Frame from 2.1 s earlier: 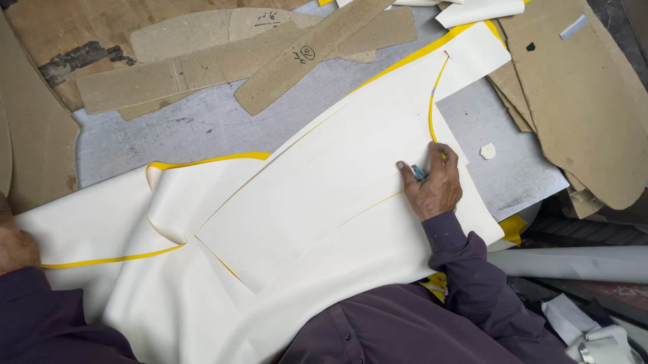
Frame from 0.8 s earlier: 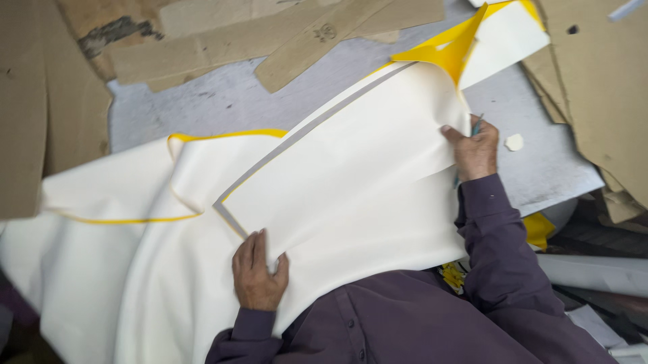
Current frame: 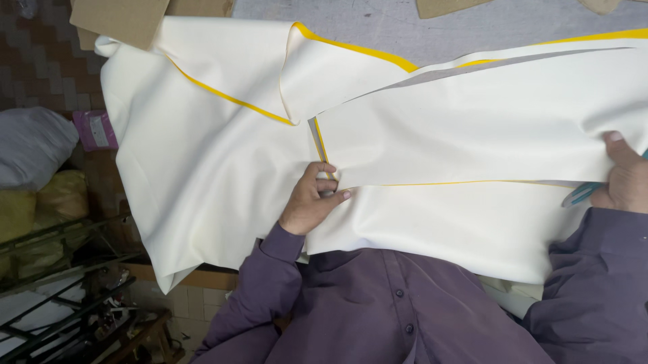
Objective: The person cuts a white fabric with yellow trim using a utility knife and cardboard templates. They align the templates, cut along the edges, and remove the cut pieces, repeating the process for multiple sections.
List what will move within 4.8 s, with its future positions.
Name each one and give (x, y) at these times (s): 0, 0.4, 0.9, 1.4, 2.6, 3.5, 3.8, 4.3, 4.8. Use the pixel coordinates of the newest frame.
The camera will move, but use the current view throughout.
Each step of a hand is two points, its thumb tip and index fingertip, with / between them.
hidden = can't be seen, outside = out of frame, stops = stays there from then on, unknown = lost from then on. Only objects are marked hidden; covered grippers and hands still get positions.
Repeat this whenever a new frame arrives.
blue utility knife: (581, 194) (616, 157) (593, 133) (371, 212) (389, 187) (565, 195) (619, 162) outside (626, 132)
white fabric panel with curved end: (476, 126) (470, 122) (464, 111) (454, 109) (436, 111) (475, 117) (459, 126) (420, 153) (423, 132)
left hand: (346, 192)/(334, 172) (343, 171)/(338, 157) (346, 161)/(336, 150) (344, 176)/(347, 159) (343, 204)/(350, 156) (335, 168)/(361, 142) (355, 190)/(340, 168) (252, 117)/(259, 121) (293, 122)/(268, 109)
right hand: (611, 135)/(619, 117) (607, 109)/(609, 93) (517, 141)/(517, 128) (362, 214)/(362, 198) (354, 192)/(344, 182) (483, 185)/(499, 149) (626, 158)/(625, 128) (596, 112)/(632, 120) (593, 142)/(594, 129)

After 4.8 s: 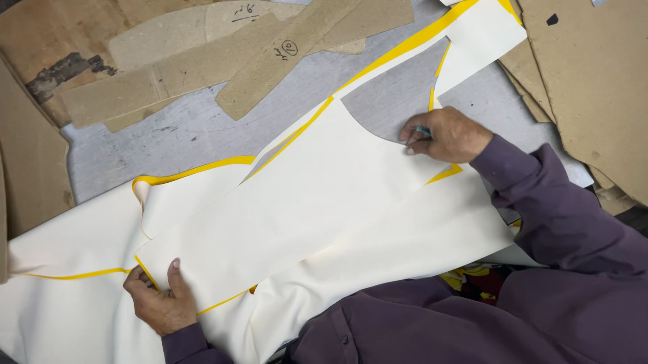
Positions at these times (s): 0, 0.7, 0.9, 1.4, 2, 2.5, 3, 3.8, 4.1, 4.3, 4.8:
blue utility knife: (422, 131) (442, 146) (437, 148) (422, 148) (431, 144) (430, 140) (417, 141) (383, 139) (377, 136) (376, 136) (386, 139)
white fabric panel with curved end: (289, 207) (290, 211) (289, 213) (266, 214) (280, 219) (284, 212) (266, 208) (256, 213) stops
left hand: (174, 264)/(142, 269) (186, 264)/(161, 274) (186, 264)/(171, 273) (152, 289)/(148, 295) (294, 165)/(264, 143) (298, 147)/(269, 133) (388, 173)/(381, 155) (383, 169)/(374, 151) (381, 170)/(373, 153) (379, 169)/(373, 152) (383, 166)/(375, 147)
right hand: (408, 150)/(403, 139) (421, 162)/(427, 148) (418, 164)/(426, 150) (403, 160)/(411, 150) (409, 153)/(415, 147) (408, 147)/(415, 142) (421, 146)/(411, 131) (385, 142)/(381, 135) (377, 139)/(374, 131) (378, 140)/(374, 133) (393, 147)/(385, 135)

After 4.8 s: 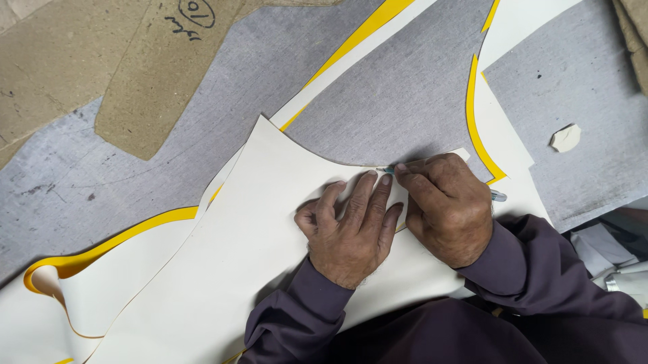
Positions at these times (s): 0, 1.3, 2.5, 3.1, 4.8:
blue utility knife: (400, 172) (479, 156) (486, 191) (450, 209) hidden
white fabric panel with curved end: (223, 268) (223, 268) (235, 287) (238, 265) (223, 247)
left hand: (396, 208)/(382, 180) (398, 204)/(415, 173) (400, 287)/(383, 237) outside (264, 328)/(223, 310)
right hand: (412, 182)/(399, 170) (468, 168)/(459, 155) (454, 207)/(467, 188) (428, 224)/(437, 199) unknown

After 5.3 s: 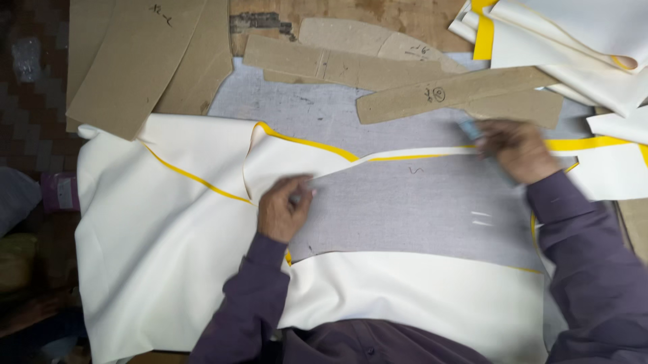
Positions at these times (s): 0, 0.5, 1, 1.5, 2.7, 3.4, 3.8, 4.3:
blue utility knife: (472, 131) (363, 171) (403, 157) (532, 194) outside (541, 316) (566, 284) (603, 234)
large white fabric sheet with yellow trim: (208, 248) (208, 248) (208, 248) (208, 248) (208, 248) (221, 266) (241, 276) (251, 275)
narrow white and yellow fabric offcut: (602, 167) (602, 167) (623, 182) (490, 197) outside hidden hidden hidden
left hand: (313, 195)/(310, 177) (321, 164)/(314, 149) (331, 165)/(325, 149) (331, 167)/(326, 152) (329, 172)/(328, 153) (249, 346)/(260, 301) (252, 349)/(272, 318) (315, 328)/(310, 294)
right hand: (488, 138)/(473, 119) (366, 185)/(361, 165) (406, 168)/(409, 154) (507, 193)/(522, 180) outside (512, 313)/(534, 315) (534, 253)/(563, 245) (573, 234)/(592, 224)

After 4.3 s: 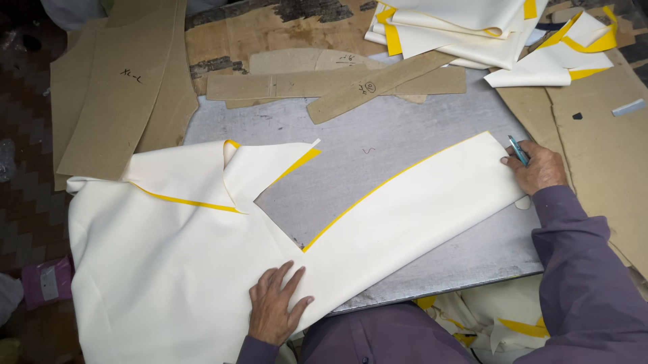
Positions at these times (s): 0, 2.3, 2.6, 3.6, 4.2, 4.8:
blue utility knife: (518, 151) hidden (505, 140) hidden hidden (553, 108)
large white fabric sheet with yellow trim: (243, 258) (242, 281) (232, 269) (253, 317) (385, 262) (375, 257)
left hand: (313, 299)/(301, 269) (132, 224)/(133, 206) (155, 221)/(150, 194) (91, 328)/(84, 313) (249, 314)/(249, 291) (269, 293)/(236, 270)

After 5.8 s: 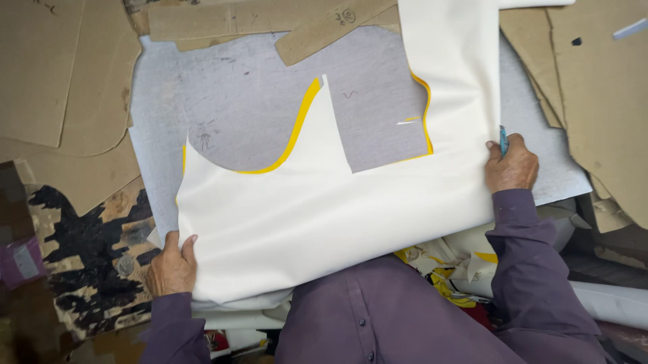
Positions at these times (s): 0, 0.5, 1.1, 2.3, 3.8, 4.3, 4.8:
blue utility knife: (503, 142) (500, 85) (478, 66) (485, 27) hidden (477, 64) (477, 64)
large white fabric sheet with yellow trim: (344, 217) (343, 211) (339, 199) (351, 188) (342, 193) (346, 196) (349, 190)
left hand: (192, 239)/(177, 237) (189, 195)/(186, 199) (181, 192)/(171, 190) (291, 105)/(280, 111) (205, 259)/(179, 256) (207, 227)/(194, 230) (217, 238)/(197, 235)
right hand: (491, 143)/(503, 151) (495, 73)/(503, 80) (469, 53)/(480, 63) (481, 15)/(491, 18) (483, 194)/(507, 186) (485, 206)/(485, 233) (486, 189)/(508, 178)

